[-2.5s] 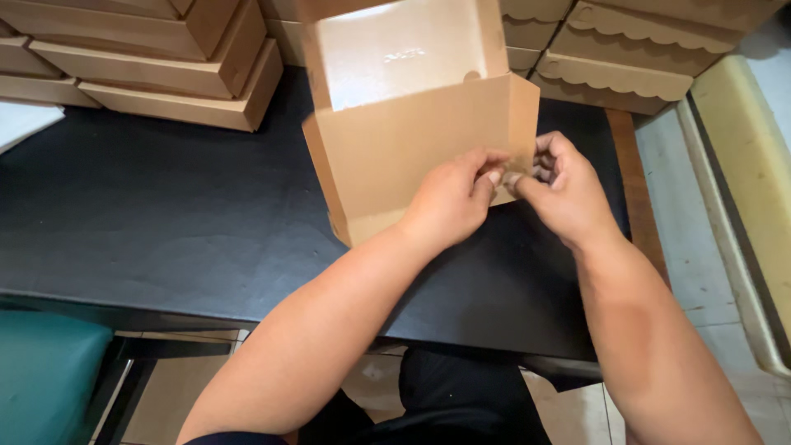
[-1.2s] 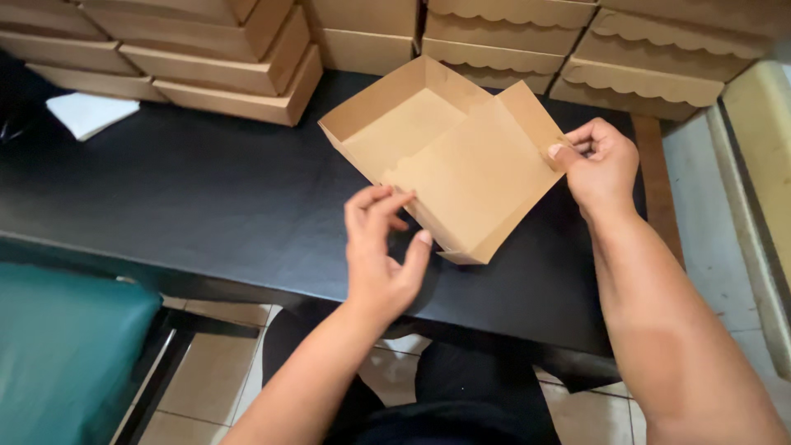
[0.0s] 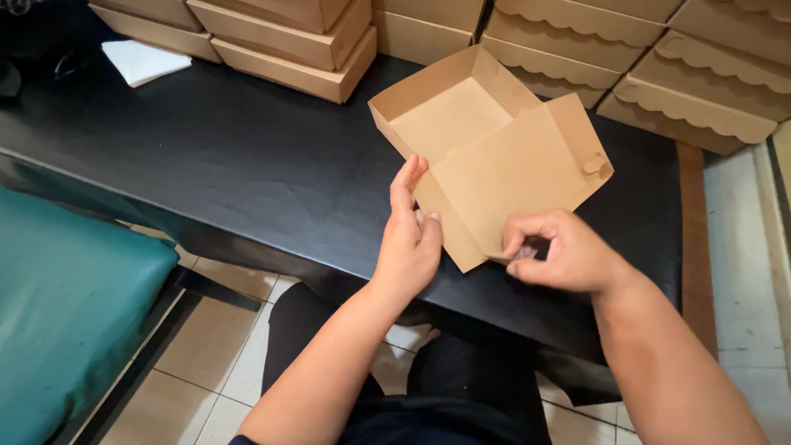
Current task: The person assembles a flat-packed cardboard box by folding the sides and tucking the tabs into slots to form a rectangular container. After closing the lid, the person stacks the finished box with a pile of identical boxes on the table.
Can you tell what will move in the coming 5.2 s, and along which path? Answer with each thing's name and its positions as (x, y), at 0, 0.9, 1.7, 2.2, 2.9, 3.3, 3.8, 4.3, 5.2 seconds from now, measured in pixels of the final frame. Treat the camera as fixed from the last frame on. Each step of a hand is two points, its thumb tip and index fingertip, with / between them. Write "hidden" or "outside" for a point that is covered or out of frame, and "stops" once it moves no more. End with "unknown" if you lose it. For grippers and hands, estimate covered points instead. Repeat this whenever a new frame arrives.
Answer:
brown cardboard box with hinged lid: (488, 148) (496, 143) (491, 144) (496, 149) (502, 144) (502, 145) (503, 143) (502, 145) (508, 143)
left hand: (432, 213)/(410, 156) (489, 245)/(482, 254) (485, 256)/(474, 264) (488, 272)/(470, 275) (490, 257)/(470, 263) (488, 257)/(472, 260) stops
right hand: (513, 271)/(515, 263) (509, 243)/(516, 237) (513, 254)/(500, 239) (510, 267)/(494, 245) (511, 249)/(497, 229) (507, 247)/(497, 227) (511, 242)/(497, 222) (511, 249)/(498, 226) (506, 255)/(492, 221)

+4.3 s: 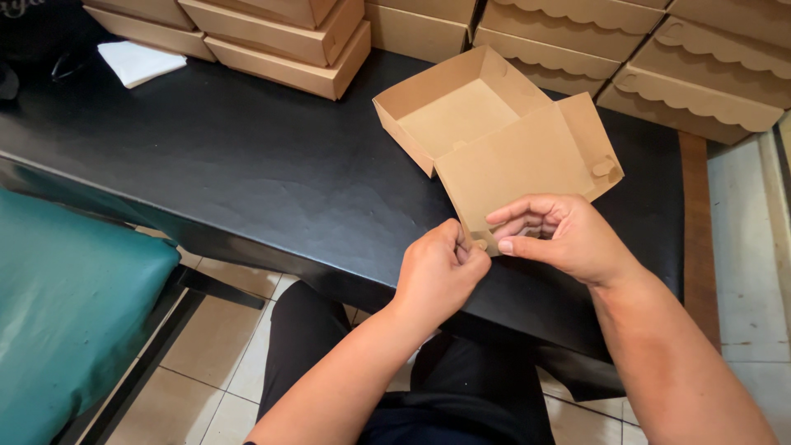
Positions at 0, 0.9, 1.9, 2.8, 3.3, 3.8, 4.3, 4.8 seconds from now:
brown cardboard box with hinged lid: (494, 138) (500, 136) (498, 133) (498, 135) (501, 134) (500, 136) (482, 158) (458, 173)
left hand: (482, 252)/(466, 252) (486, 247)/(470, 251) (481, 246)/(465, 245) (486, 250)/(468, 252) (486, 249)/(469, 251) (485, 240)/(470, 243) (490, 268)/(476, 271) (515, 305)/(497, 302)
right hand: (506, 244)/(493, 221) (501, 250)/(487, 216) (500, 244)/(488, 221) (503, 245)/(496, 235) (500, 231)/(493, 224) (504, 233)/(508, 236) (525, 271)/(528, 271) (537, 282)/(543, 271)

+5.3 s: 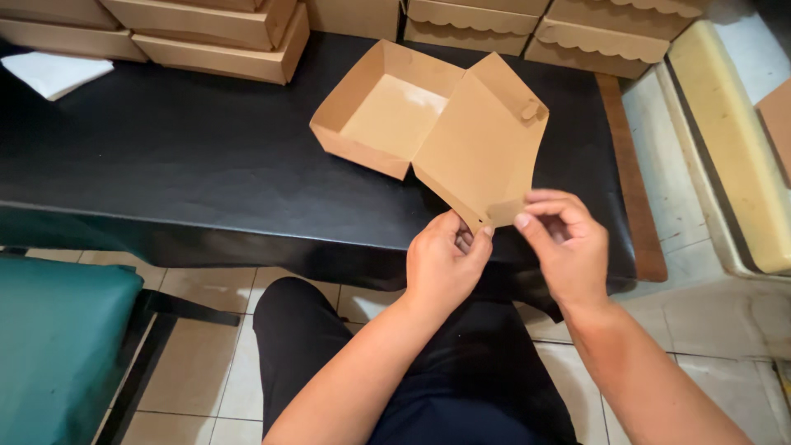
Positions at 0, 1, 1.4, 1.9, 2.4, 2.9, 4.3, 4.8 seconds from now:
brown cardboard box with hinged lid: (436, 126) (448, 118) (457, 121) (477, 125) (488, 124) (487, 124) (487, 126) (478, 129)
left hand: (491, 229)/(480, 228) (489, 236)/(472, 243) (487, 238)/(470, 243) (493, 243)/(471, 242) (485, 233)/(477, 237) (486, 232)/(478, 236) (473, 241)/(468, 217) (478, 245)/(476, 206)
right hand: (520, 219)/(524, 213) (502, 237)/(503, 236) (500, 239)/(500, 239) (505, 234)/(506, 234) (499, 231)/(503, 225) (505, 219)/(498, 219) (486, 233)/(486, 231) (489, 229)/(469, 228)

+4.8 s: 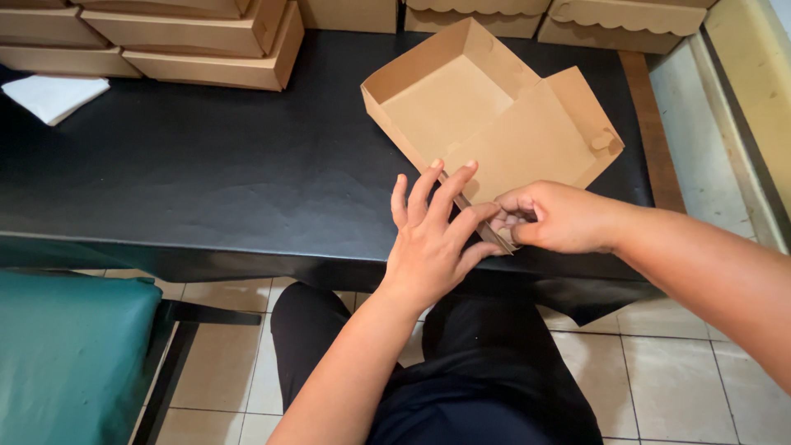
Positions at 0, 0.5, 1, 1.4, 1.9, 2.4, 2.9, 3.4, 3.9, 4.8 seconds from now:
brown cardboard box with hinged lid: (492, 127) (491, 130) (492, 131) (495, 129) (494, 134) (484, 135) (484, 136) (494, 174) (491, 172) (489, 180)
left hand: (496, 253)/(493, 213) (493, 253)/(493, 202) (494, 253)/(489, 208) (477, 236)/(485, 192) (455, 223)/(472, 184) (447, 218)/(457, 174) (432, 208)/(414, 156) (457, 203)/(456, 201) (476, 206)/(456, 205) (510, 135)/(514, 130)
right hand: (507, 234)/(485, 233) (504, 235)/(495, 237) (499, 235)/(486, 231) (495, 257)/(507, 242) (487, 240)/(506, 244) (587, 147)/(603, 138) (584, 155)/(602, 147) (587, 156)/(612, 153) (584, 158)/(597, 159) (582, 166)/(590, 171)

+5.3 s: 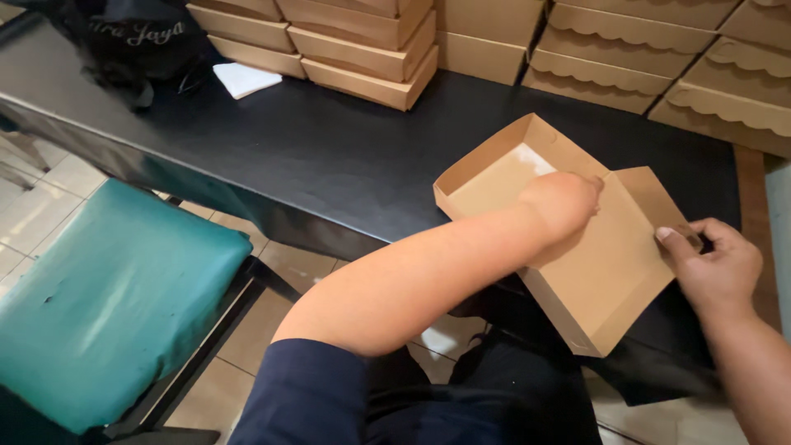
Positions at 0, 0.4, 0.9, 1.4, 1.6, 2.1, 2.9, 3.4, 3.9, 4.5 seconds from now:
brown cardboard box with hinged lid: (562, 222) (559, 222) (568, 219) (558, 138) (562, 166) (611, 188) (601, 240) (594, 236) (606, 238) (606, 240)
left hand: (586, 207)/(590, 192) (553, 134)/(537, 111) (481, 184)/(482, 164) (465, 191)/(454, 150) (510, 244)/(465, 196) (546, 280)/(488, 211) (510, 206)/(512, 172) (511, 212)/(513, 169) (512, 199)/(516, 181) (495, 194)/(504, 173)
right hand: (665, 231)/(674, 239) (662, 229)/(676, 235) (674, 225)/(688, 232) (773, 258)/(765, 268) (615, 270)/(619, 237) (675, 268)/(659, 232) (696, 282)/(666, 246) (681, 278)/(657, 252) (720, 261)/(705, 227) (720, 265)/(710, 242)

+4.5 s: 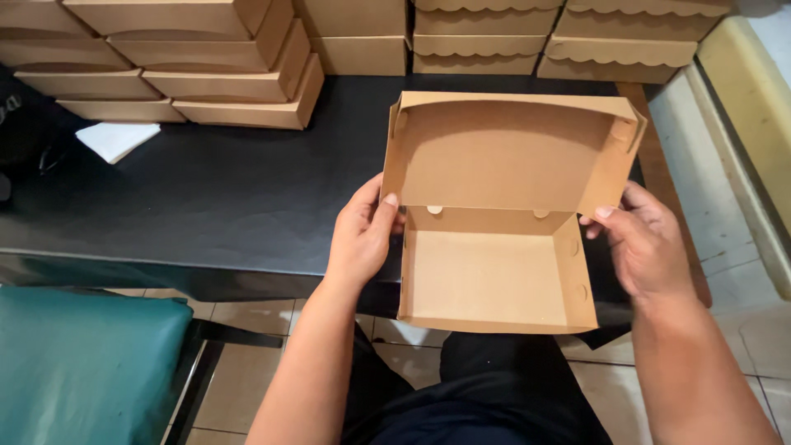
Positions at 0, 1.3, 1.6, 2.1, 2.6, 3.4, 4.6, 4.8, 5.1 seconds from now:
brown cardboard box with hinged lid: (507, 213) (499, 239) (499, 239) (504, 227) (513, 218) (510, 211) (488, 172) (488, 165) (469, 163)
left hand: (394, 197)/(399, 174) (366, 230)/(384, 194) (400, 294)/(383, 242) (416, 248)/(404, 228) (420, 223)/(409, 208) (409, 204)/(406, 201) (510, 283)/(505, 239) (508, 275)/(516, 237) (496, 251)/(505, 220)
right hand: (604, 209)/(592, 190) (581, 250)/(582, 206) (586, 300)/(601, 212) (575, 284)/(586, 229) (581, 278)/(597, 222) (572, 278)/(589, 223) (545, 258)/(561, 225) (548, 249)/(555, 230) (532, 241)/(550, 183)

